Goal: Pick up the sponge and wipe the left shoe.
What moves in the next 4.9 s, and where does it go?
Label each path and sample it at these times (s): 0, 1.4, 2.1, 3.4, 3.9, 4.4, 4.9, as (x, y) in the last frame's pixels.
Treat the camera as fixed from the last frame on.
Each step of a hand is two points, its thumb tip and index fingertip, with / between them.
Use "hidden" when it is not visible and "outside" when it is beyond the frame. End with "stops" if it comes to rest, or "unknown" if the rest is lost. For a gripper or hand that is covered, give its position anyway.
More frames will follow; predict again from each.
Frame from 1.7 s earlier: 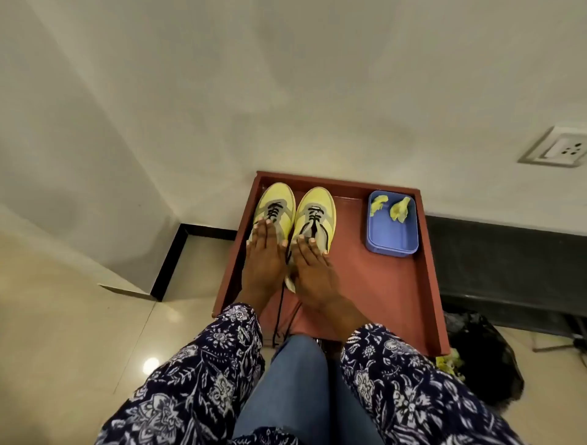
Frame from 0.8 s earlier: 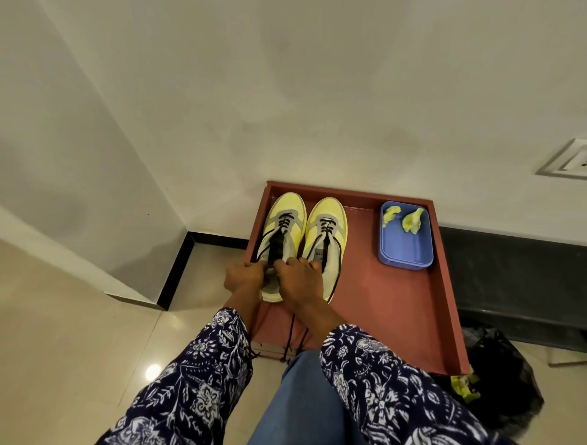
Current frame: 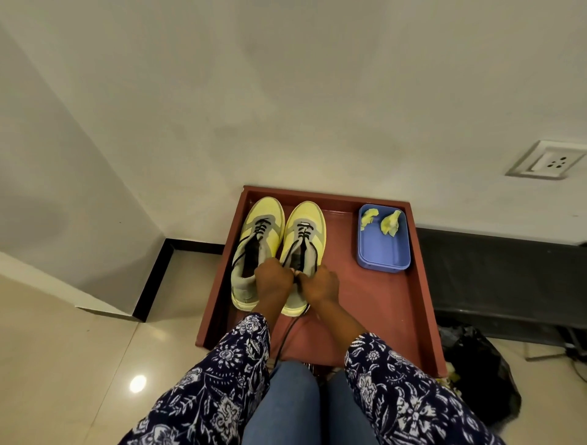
yellow and grey sneaker: (257, 250) (257, 250) (257, 250) (279, 257) (279, 258) (281, 250) (280, 257)
yellow and grey sneaker: (302, 253) (336, 257) (340, 254) (342, 260) stops
left hand: (290, 267)/(281, 273) (332, 281)/(327, 272) (305, 261)/(299, 256) (270, 272)/(263, 263) (266, 274)/(263, 264) (292, 254)/(292, 242) (370, 229)/(373, 218)
right hand: (297, 271)/(312, 272) (354, 275)/(357, 277) (341, 268)/(347, 255) (283, 280)/(295, 265) (284, 280)/(287, 273) (307, 254)/(310, 253) (386, 231)/(388, 228)

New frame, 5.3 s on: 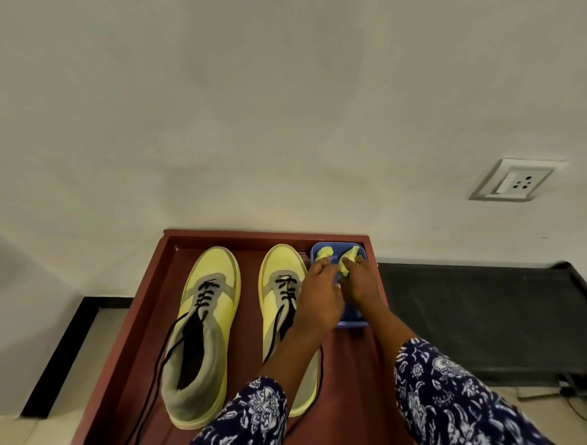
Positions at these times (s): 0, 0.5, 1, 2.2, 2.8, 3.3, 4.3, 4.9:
larger crumpled yellow sponge piece: (348, 261) (346, 260) (310, 262) (221, 332) (243, 352) (211, 387) (212, 393) (200, 421)
left hand: (334, 275)/(335, 251) (333, 274)/(329, 250) (302, 265)/(289, 259) (217, 337)/(211, 331) (167, 344)/(171, 347) (182, 391)/(193, 370) (184, 399)/(195, 375) (184, 394)/(194, 371)
right hand: (342, 272)/(344, 261) (348, 267)/(350, 257) (321, 263)/(319, 258) (226, 330)/(230, 312) (240, 358)/(247, 334) (205, 404)/(212, 373) (214, 390)/(211, 379) (204, 428)/(206, 405)

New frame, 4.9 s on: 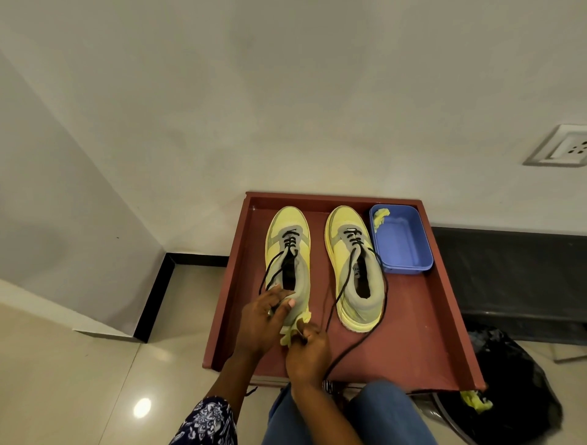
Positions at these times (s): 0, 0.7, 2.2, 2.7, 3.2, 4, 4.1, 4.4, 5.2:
larger crumpled yellow sponge piece: (295, 327) (291, 326) (296, 318) (304, 322) (303, 321) (296, 327) (295, 321) (299, 301) (297, 280)
left hand: (292, 300)/(294, 288) (288, 298)/(293, 285) (289, 297)/(293, 286) (289, 297)/(292, 283) (288, 297)/(291, 285) (277, 301)/(281, 290) (283, 298)/(283, 289) (286, 299)/(279, 294) (281, 290)/(278, 293)
right hand: (299, 331)/(297, 318) (291, 329)/(291, 321) (298, 315)/(299, 308) (308, 323)/(307, 313) (304, 323)/(306, 312) (298, 329)/(293, 313) (297, 322)/(292, 308) (295, 304)/(294, 288) (299, 285)/(296, 268)

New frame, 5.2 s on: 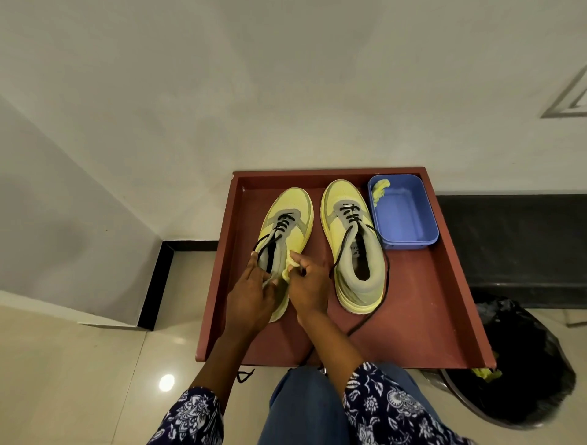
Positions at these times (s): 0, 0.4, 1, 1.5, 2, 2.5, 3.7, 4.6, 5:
yellow and grey sneaker: (281, 248) (281, 248) (279, 248) (279, 247) (279, 248) (280, 249) (282, 245) (276, 258) (273, 261)
larger crumpled yellow sponge piece: (291, 264) (281, 299) (282, 276) (293, 251) (290, 298) (303, 256) (295, 293) (287, 291) (302, 248)
left hand: (273, 277)/(271, 279) (270, 275)/(267, 274) (269, 276)/(265, 274) (267, 278)/(265, 280) (268, 279)/(265, 279) (268, 279)/(265, 279) (288, 266)/(269, 249) (267, 276)/(277, 241) (263, 262)/(280, 247)
right hand: (293, 269)/(289, 252) (282, 303)/(278, 289) (281, 285)/(279, 268) (299, 258)/(292, 243) (289, 304)/(288, 289) (302, 258)/(301, 248) (287, 298)/(285, 285) (285, 295)/(289, 280) (300, 255)/(301, 240)

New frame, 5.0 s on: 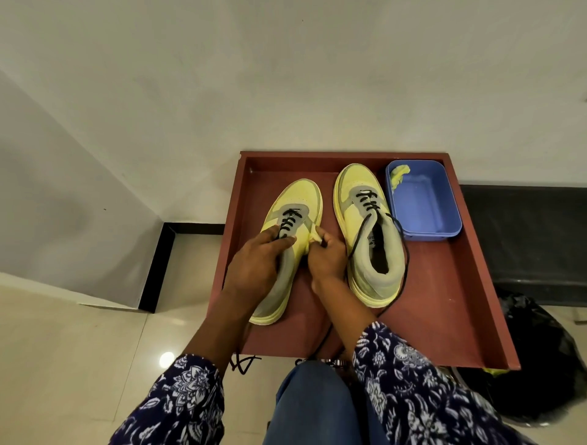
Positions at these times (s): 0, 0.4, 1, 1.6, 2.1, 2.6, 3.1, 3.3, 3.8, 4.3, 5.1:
yellow and grey sneaker: (284, 249) (284, 248) (285, 248) (283, 248) (283, 248) (283, 247) (282, 247) (283, 247) (283, 247) (283, 247) (284, 271)
larger crumpled yellow sponge piece: (314, 236) (304, 262) (310, 226) (299, 228) (291, 230) (307, 221) (312, 231) (304, 225) (313, 231) (307, 246) (301, 287)
left hand: (273, 250)/(291, 233) (275, 255)/(289, 239) (279, 254)/(287, 238) (279, 254)/(288, 234) (285, 246)/(289, 235) (277, 253)/(287, 234) (275, 254)/(288, 233) (276, 255)/(287, 234) (277, 255)/(288, 234) (277, 255)/(286, 233) (269, 280)/(284, 256)
right hand: (312, 243)/(313, 227) (303, 269)/(303, 250) (315, 236)/(311, 220) (299, 234)/(296, 224) (298, 246)/(291, 230) (312, 224)/(312, 223) (318, 236)/(313, 225) (313, 226)/(308, 214) (321, 230)/(316, 224) (307, 252)/(297, 254) (300, 285)/(301, 272)

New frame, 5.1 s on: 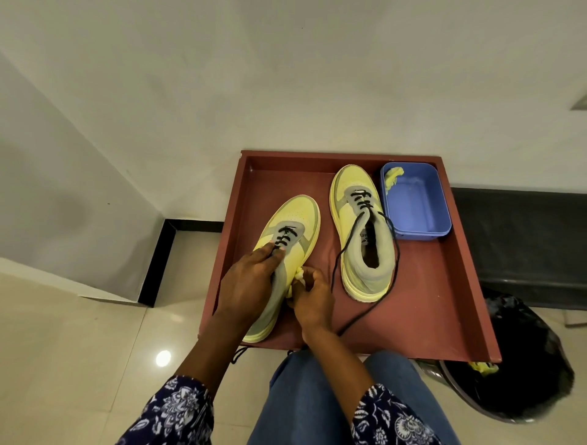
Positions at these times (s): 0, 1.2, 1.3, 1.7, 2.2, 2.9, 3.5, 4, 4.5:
larger crumpled yellow sponge piece: (296, 281) (315, 239) (312, 249) (313, 251) (316, 212) (315, 233) (307, 197) (301, 196) hidden
left hand: (266, 273)/(280, 250) (270, 266)/(287, 251) stops
right hand: (295, 279)/(297, 267) (318, 243)/(317, 229) (311, 257)/(311, 242) (313, 253)/(313, 242) (319, 225)/(316, 207) (317, 237)/(319, 224) (314, 200)/(305, 193) (309, 200)/(303, 190) (284, 208)/(274, 206)

